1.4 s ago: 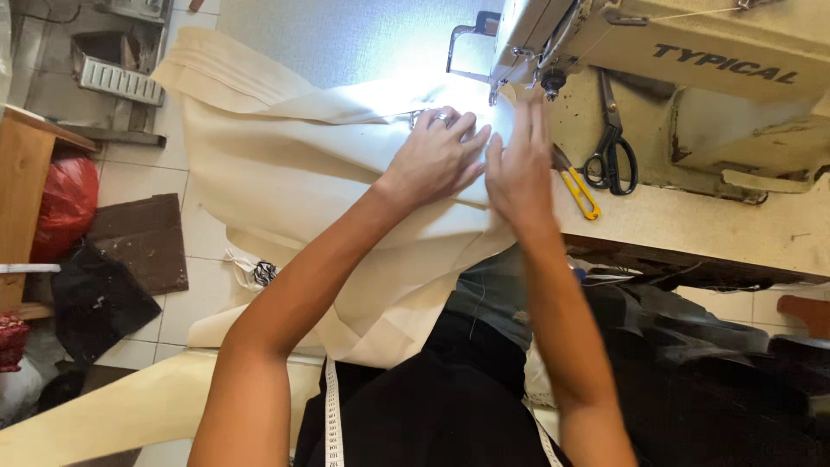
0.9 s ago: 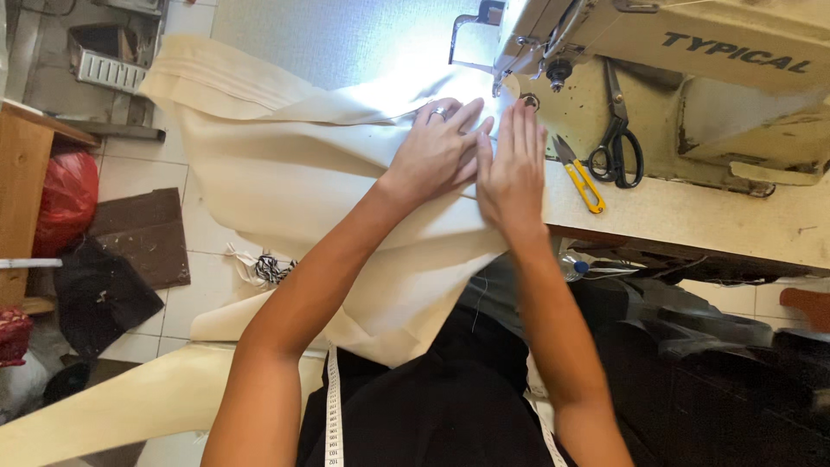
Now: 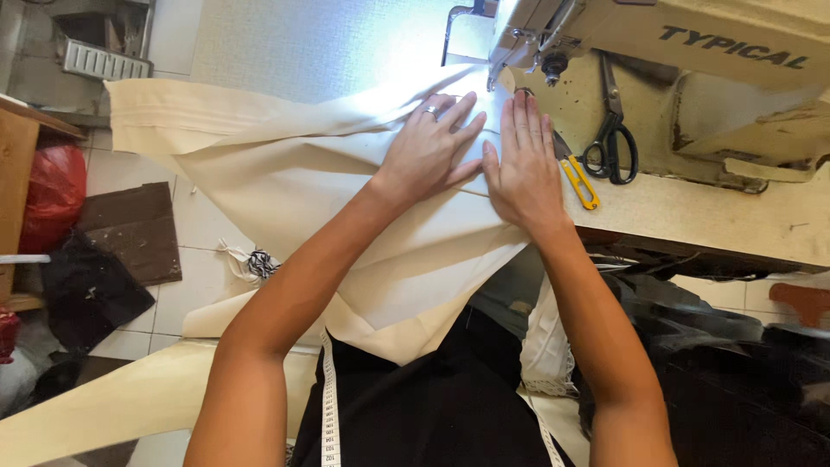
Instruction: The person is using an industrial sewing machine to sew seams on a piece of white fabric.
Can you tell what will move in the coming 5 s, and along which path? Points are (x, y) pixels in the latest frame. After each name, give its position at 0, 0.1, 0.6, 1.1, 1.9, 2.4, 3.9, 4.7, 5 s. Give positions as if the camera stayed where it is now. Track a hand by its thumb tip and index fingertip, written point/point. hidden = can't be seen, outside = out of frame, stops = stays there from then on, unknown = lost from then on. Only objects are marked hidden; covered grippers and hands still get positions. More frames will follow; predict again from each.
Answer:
white fabric piece: (340, 197) (341, 195) (341, 190) (337, 188) (340, 182) (345, 177) (345, 170) (352, 168) (353, 166)
left hand: (485, 161)/(487, 117) (484, 159)/(488, 114) (484, 139)/(481, 99) (483, 133)/(479, 91) (484, 130)/(479, 78) (490, 127)/(484, 72) (466, 117)/(478, 90) stops
right hand: (486, 144)/(507, 102) (486, 142)/(508, 100) (487, 127)/(508, 81) (485, 117)/(509, 71) (485, 111)/(511, 70) (486, 103)/(509, 76) (492, 130)/(504, 82) (733, 165)/(755, 161) (713, 164)/(718, 172)

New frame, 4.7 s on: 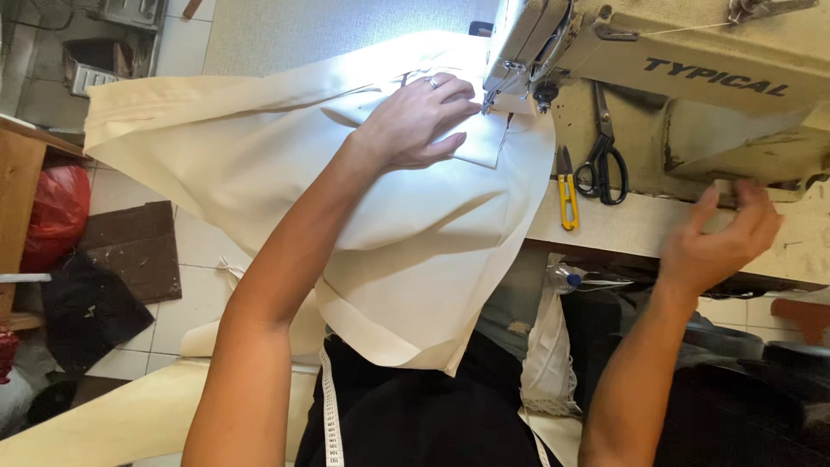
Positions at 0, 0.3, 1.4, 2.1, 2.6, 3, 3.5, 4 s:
white fabric piece: (350, 188) (351, 186) (341, 192) (354, 195) (348, 224) (344, 221) stops
yellow thread snips: (567, 192) (567, 192) (567, 192) (567, 192) (567, 192) (548, 179) (502, 192) (495, 198)
left hand: (462, 137)/(475, 113) (461, 138)/(477, 113) (494, 173)/(493, 110) (495, 184)/(498, 123) (466, 245)/(469, 194) (454, 180)/(460, 164) (460, 202)/(472, 142) (457, 199)/(471, 142)
right hand: (718, 187)/(738, 183) (699, 185)/(705, 193) unknown

